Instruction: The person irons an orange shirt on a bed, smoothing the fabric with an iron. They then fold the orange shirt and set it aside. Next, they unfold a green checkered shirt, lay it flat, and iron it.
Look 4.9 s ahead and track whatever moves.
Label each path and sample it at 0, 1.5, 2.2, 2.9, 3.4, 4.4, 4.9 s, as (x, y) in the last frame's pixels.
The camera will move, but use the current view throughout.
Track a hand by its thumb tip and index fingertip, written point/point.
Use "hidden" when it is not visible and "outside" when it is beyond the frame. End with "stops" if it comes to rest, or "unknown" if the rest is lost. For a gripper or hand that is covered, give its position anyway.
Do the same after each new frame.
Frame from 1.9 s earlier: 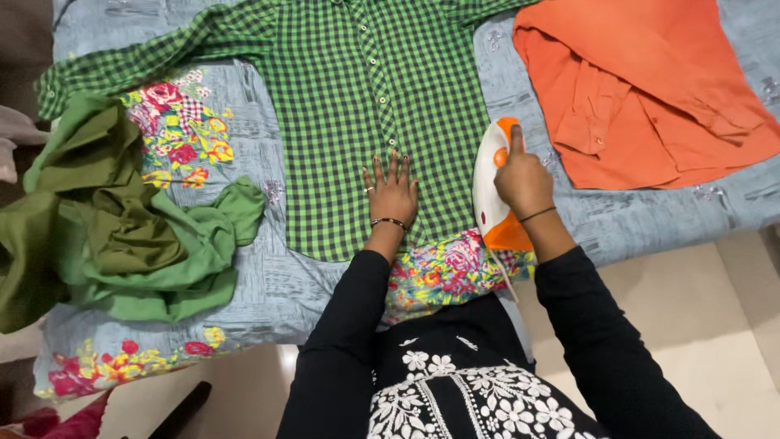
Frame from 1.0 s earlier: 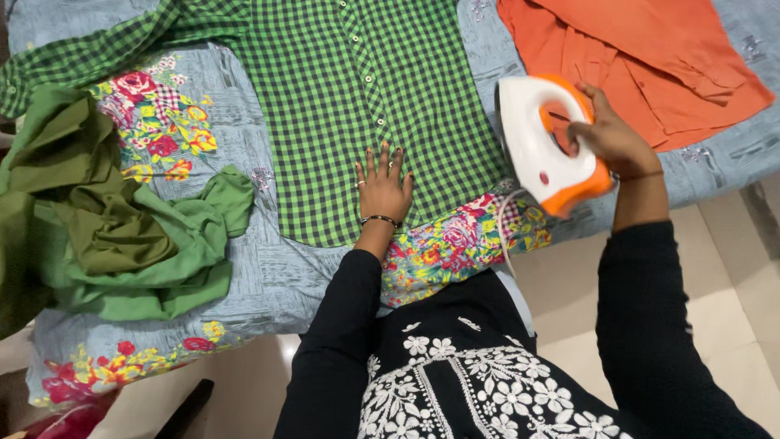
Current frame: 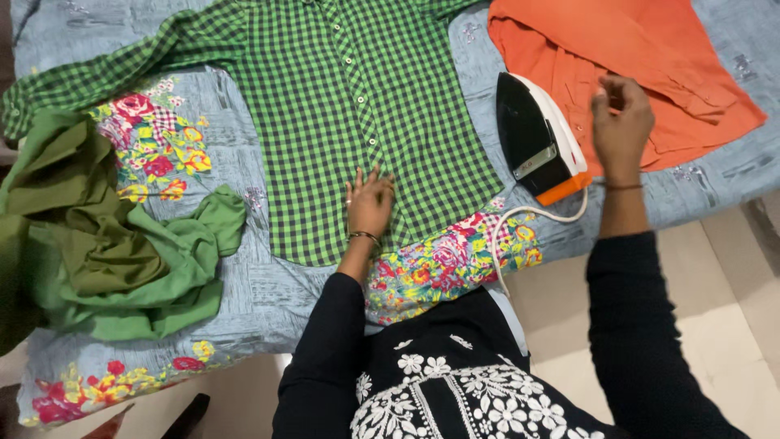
left hand: (392, 184)/(389, 171) (288, 243)/(255, 226) (393, 250)/(388, 242) (393, 249)/(395, 240) (405, 245)/(399, 236) (410, 182)/(390, 155) (415, 187)/(394, 160)
right hand: (600, 97)/(603, 88) (488, 198)/(506, 166) (400, 240)/(402, 227) (403, 240)/(401, 230) (439, 175)/(451, 155) (435, 172)/(456, 143) (468, 180)/(486, 165)

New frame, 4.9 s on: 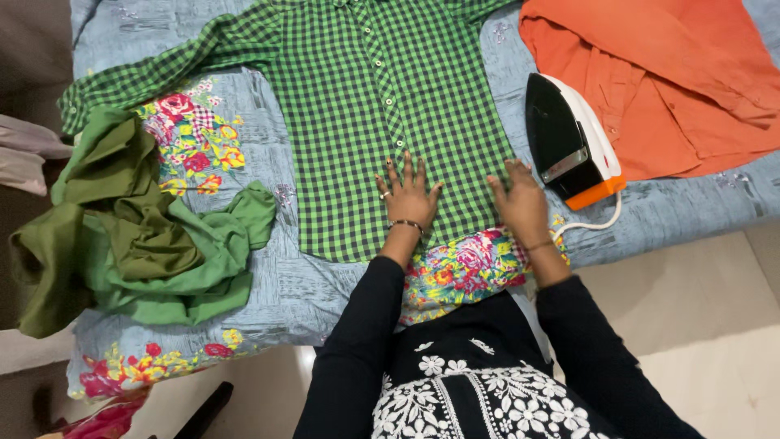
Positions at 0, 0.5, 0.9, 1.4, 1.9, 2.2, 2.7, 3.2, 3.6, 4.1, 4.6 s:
white and orange iron: (572, 141) (571, 140) (574, 139) (581, 110) (474, 56) (468, 71) (458, 79) (476, 118) (483, 139) (487, 165) (509, 213)
left hand: (440, 185)/(419, 160) (458, 206)/(437, 176) (458, 207)/(438, 177) (457, 207)/(438, 178) (455, 205)/(437, 176) (453, 203)/(437, 175) (455, 207)/(439, 179) (455, 208)/(440, 177) (458, 206)/(435, 170) (439, 191)/(412, 161) (440, 180)/(413, 158)
right hand: (493, 177)/(511, 162) (605, 136)/(624, 139) (599, 142)/(607, 149) (601, 106)/(608, 108) (477, 51)/(498, 21) (473, 68)/(488, 42) (444, 39)/(467, 57) (461, 90)/(486, 97) (471, 119)/(495, 121) (472, 142)/(497, 149) (498, 202)/(516, 194)

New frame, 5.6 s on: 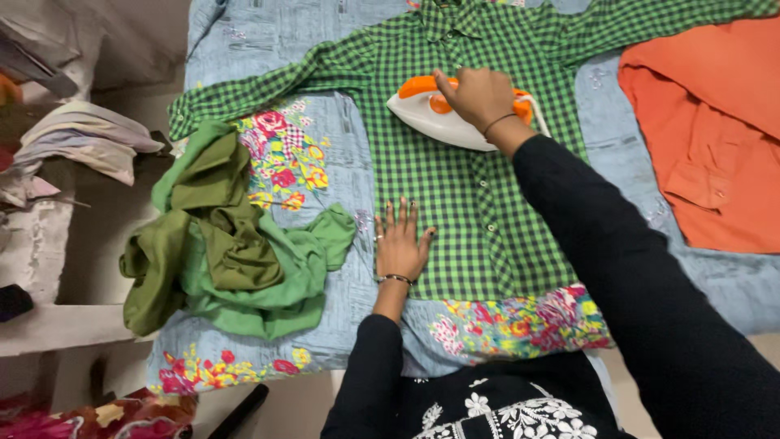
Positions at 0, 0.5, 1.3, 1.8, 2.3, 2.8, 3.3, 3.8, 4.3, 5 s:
white and orange iron: (456, 112) (439, 123) (441, 162) (436, 199) (438, 225) (441, 247) (439, 269) (426, 280) (421, 294) (604, 227)
left hand: (432, 231)/(412, 201) (427, 226)/(400, 196) (421, 225)/(387, 201) (373, 203)/(370, 193) (377, 185)/(379, 180) (383, 186)/(376, 199) (380, 196)/(379, 192) (390, 213)/(378, 193) (397, 225)/(378, 194) (409, 236)/(414, 204)
right hand: (435, 77)/(464, 92) (416, 93)/(443, 106) (418, 134)/(445, 144) (412, 175)/(440, 180) (412, 206)/(439, 209) (419, 232)/(446, 231) (415, 254)/(445, 254) (400, 270)/(429, 265) (393, 285)/(419, 280) (646, 216)/(643, 217)

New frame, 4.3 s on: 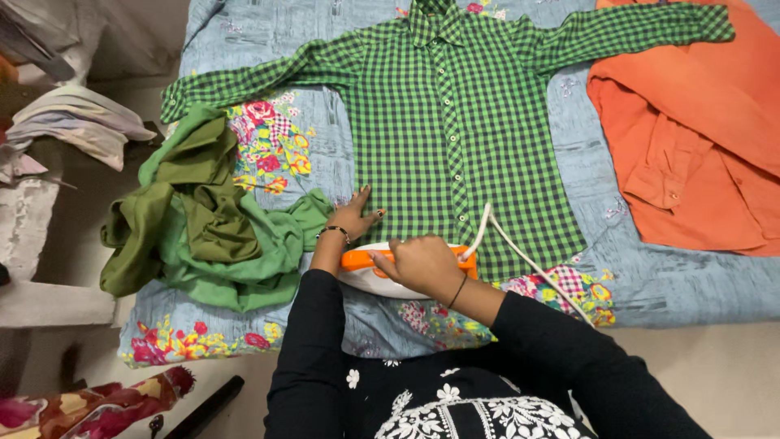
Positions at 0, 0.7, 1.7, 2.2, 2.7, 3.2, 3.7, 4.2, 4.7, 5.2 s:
white and orange iron: (400, 268) (574, 216) (584, 188) (579, 200) (507, 190) (547, 178) (532, 198) (535, 197) (568, 217) (527, 212)
green checkered shirt: (451, 146) (451, 146) (470, 140) (470, 142) (456, 140) stops
left hand: (383, 213)/(366, 184) (394, 223)/(399, 192) (516, 249)/(520, 232) (483, 266)/(482, 264) (468, 209)/(464, 183) (470, 210)/(463, 183) (469, 212)/(463, 184) (467, 209)/(460, 183) (466, 207)/(458, 182) (473, 212)/(468, 186)
right hand: (373, 257)/(399, 256) (610, 205)/(609, 207) (600, 164)/(604, 179) (586, 174)/(596, 192) (501, 166)/(523, 168) (550, 149)/(573, 153) (535, 172)/(555, 178) (540, 173)/(564, 180) (575, 195)/(600, 198) (525, 186)/(549, 192)

